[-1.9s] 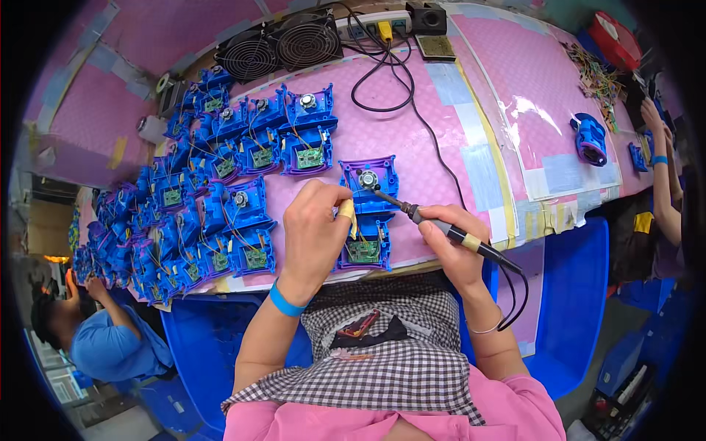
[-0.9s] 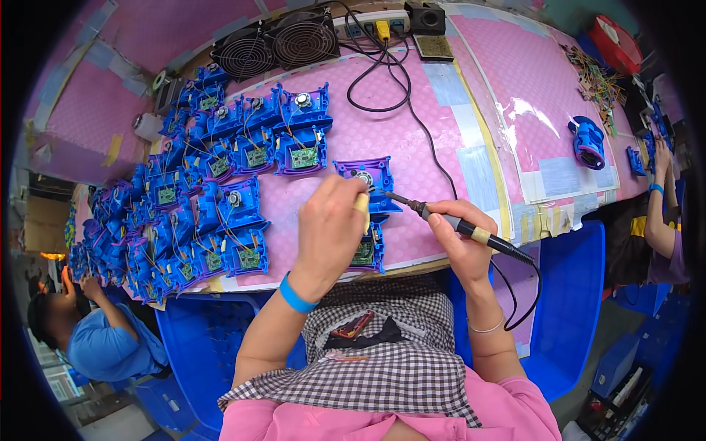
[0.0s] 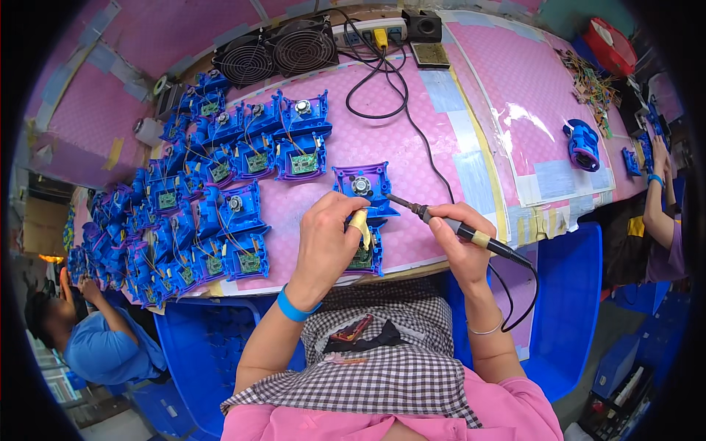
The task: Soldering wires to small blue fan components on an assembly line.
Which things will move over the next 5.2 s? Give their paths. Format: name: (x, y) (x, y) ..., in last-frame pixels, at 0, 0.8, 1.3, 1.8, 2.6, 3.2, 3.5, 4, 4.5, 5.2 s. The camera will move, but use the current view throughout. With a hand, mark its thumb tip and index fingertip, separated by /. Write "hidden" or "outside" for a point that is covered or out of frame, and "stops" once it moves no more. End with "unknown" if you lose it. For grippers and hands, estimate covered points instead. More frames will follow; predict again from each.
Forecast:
soldering iron: (455, 226) (456, 226) (456, 228) (463, 220) (457, 223) (441, 230) (437, 229) (443, 236) (464, 224) (456, 144)
blue toy shell with wired halves: (366, 215) (366, 215) (366, 215) (366, 215) (366, 215) (366, 215) (366, 215) (366, 215) (366, 215) (361, 202)
left hand: (360, 214)/(364, 202) (362, 213)/(368, 202) (361, 213)/(368, 203) (361, 219)/(372, 201) (332, 206)/(322, 196) (348, 209)/(350, 197) (348, 210)/(352, 198) (349, 207)/(351, 197) (348, 210)/(350, 198) (393, 225)/(377, 219)
right hand: (432, 220)/(433, 210) (434, 220)/(435, 209) (435, 223)/(436, 212) (453, 215)/(450, 207) (441, 216)/(437, 209) (418, 227)/(419, 217) (414, 226)/(414, 216) (418, 229)/(418, 220) (443, 214)/(440, 204) (439, 128)/(431, 125)

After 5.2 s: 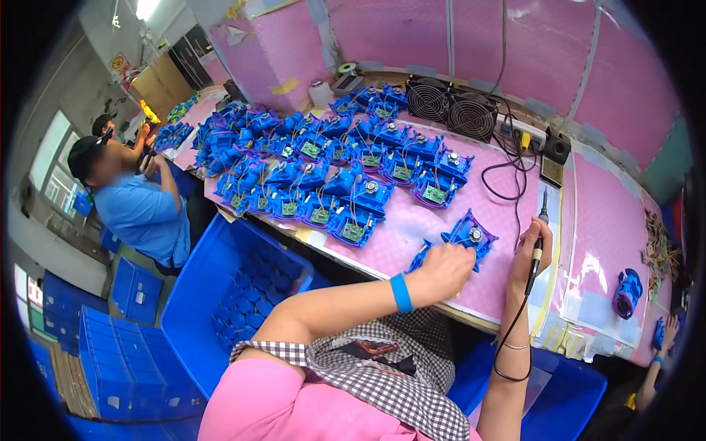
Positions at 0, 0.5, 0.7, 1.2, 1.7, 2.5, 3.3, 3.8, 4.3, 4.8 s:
soldering iron: (539, 240) (537, 242) (541, 243) (538, 243) (426, 282) (501, 273) (462, 271) (482, 311) (453, 303) (499, 253)
blue toy shell with wired halves: (458, 243) (358, 221) (374, 232) (306, 171) hidden hidden hidden hidden hidden hidden
blue shell half with speaker: hidden hidden hidden hidden hidden (323, 301) (399, 262) (478, 214) (498, 237) (489, 231)
blue shell half with circuit board: hidden hidden hidden hidden hidden (323, 301) (393, 261) (466, 212) (487, 236) (482, 236)
left hand: (468, 274)/(460, 263) (358, 221)/(354, 220) (364, 220)/(370, 219) (291, 174)/(291, 162) (315, 218)/(370, 220) (321, 315)/(313, 293) (274, 246)/(296, 243) (460, 199)/(464, 207) (432, 280)/(441, 263) (438, 253)/(441, 242)
right hand: (534, 223)/(530, 218) (531, 222)/(527, 217) (537, 223)/(532, 219) (533, 222)/(529, 220) (407, 276)/(413, 274) (490, 250)/(496, 251) (453, 266)/(450, 259) (468, 309)/(472, 298) (432, 298)/(444, 296) (475, 253)/(500, 245)

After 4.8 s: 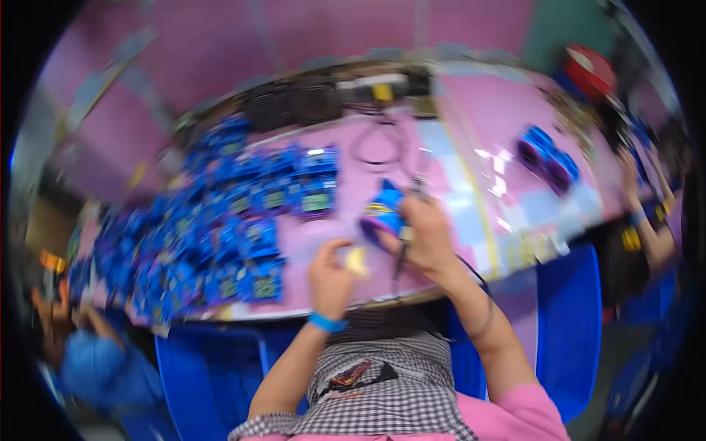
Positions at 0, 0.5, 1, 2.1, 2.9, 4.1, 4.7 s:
soldering iron: (410, 220) (429, 225) (462, 218) (441, 213) (429, 247) (412, 255) (427, 246)
blue shell half with speaker: (387, 209) (394, 223) (386, 219) (364, 228) stops
blue shell half with circuit board: (383, 217) (400, 215) (427, 194) (344, 309) (362, 288) (366, 281) (366, 281)
left hand: (352, 254)/(348, 242) (377, 227)/(373, 232) (360, 212)/(353, 203) (332, 303)/(328, 318) (332, 289)/(322, 292) (332, 275)/(342, 262) (262, 313)/(267, 304)
right hand: (386, 235)/(407, 212) (408, 225)/(424, 216) (429, 207)/(451, 208) (425, 216)/(434, 216) (402, 256)/(407, 253) (403, 257)/(392, 245) (404, 246)/(409, 240)

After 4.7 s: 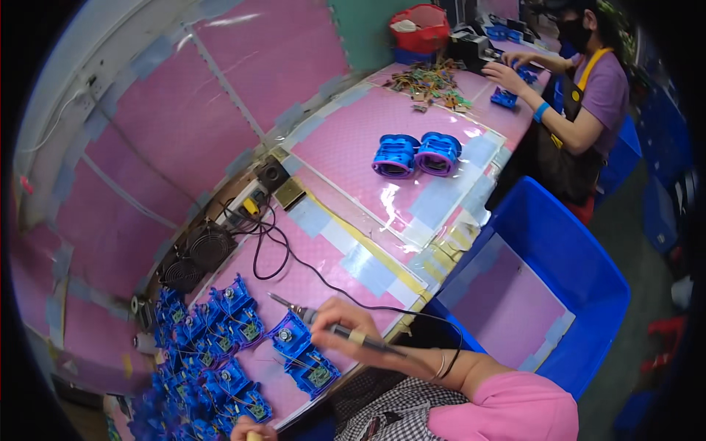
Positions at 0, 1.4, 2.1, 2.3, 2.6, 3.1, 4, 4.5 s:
soldering iron: (336, 329) (353, 327) (350, 328) (354, 328) (356, 315) stops
left hand: (255, 434)/(255, 427) (283, 367)/(280, 358) (284, 359)/(280, 351) (286, 360)/(279, 354) (295, 351)/(287, 345) (299, 345)/(291, 338) (286, 362)/(286, 362) (294, 350)/(289, 344)
right hand: (316, 341)/(318, 333) (336, 331)/(330, 325) (332, 334)/(328, 327) (336, 332)/(331, 325) (337, 321)/(333, 316) stops

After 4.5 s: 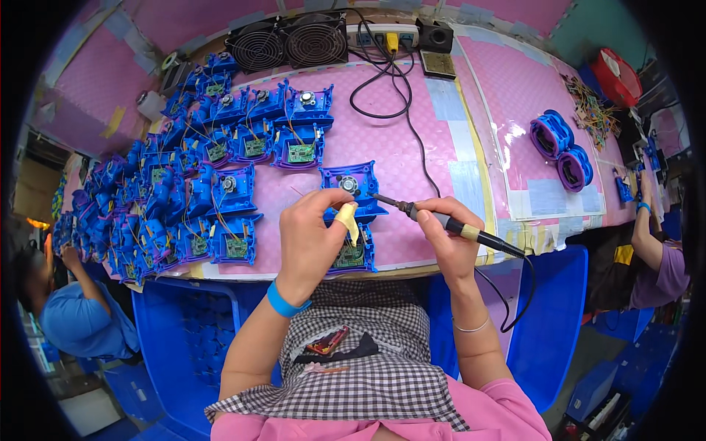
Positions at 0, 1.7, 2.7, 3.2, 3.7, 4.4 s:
soldering iron: (447, 222) (444, 228) (459, 226) (462, 229) (447, 234) (428, 231)
right hand: (421, 211)/(421, 204) (417, 219)/(419, 211) (442, 215)/(440, 204) (442, 223)/(444, 209) (422, 227)/(424, 213) (401, 223)/(402, 213)

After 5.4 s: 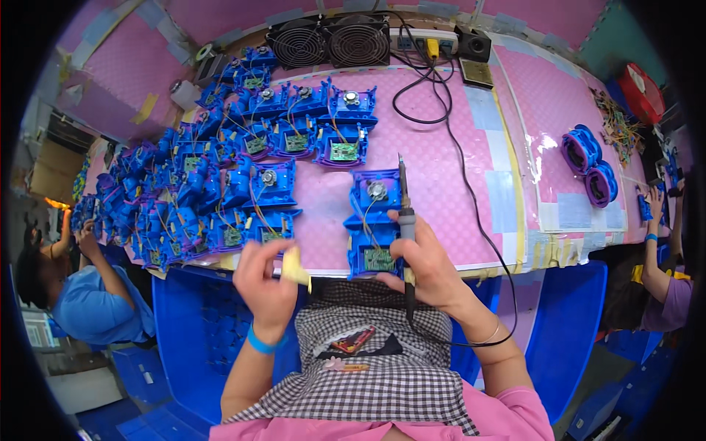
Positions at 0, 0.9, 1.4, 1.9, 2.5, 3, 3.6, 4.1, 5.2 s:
soldering iron: (407, 237) (588, 167) (552, 151) (509, 212) (499, 202) (474, 206) (520, 231) (501, 252) (492, 262)
blue shell half with speaker: (377, 195) (313, 185) stops
blue shell half with circuit board: (375, 255) (314, 244) stops
blue shell half with speaker: hidden (592, 148) (539, 131) (438, 205) (423, 196) (428, 172) (428, 197) stops
blue shell half with circuit board: hidden (586, 152) (536, 142) (452, 221) (432, 266) (377, 266) (409, 257) stops
left hand: (290, 253)/(288, 244) (346, 267)/(353, 273) (390, 242)/(406, 264) (412, 248)/(402, 242) (409, 276)/(393, 278) (356, 287)/(344, 289) (388, 237)/(374, 227) (375, 215)/(365, 214) (392, 212)/(399, 202)
right hand: (382, 279)/(396, 252) (576, 159)/(586, 157) (542, 147)/(549, 139) (473, 202)/(491, 197) (457, 197)/(485, 195) (445, 199)/(463, 196) (537, 238)/(510, 231) (510, 261)/(488, 235) (479, 252)/(476, 240)

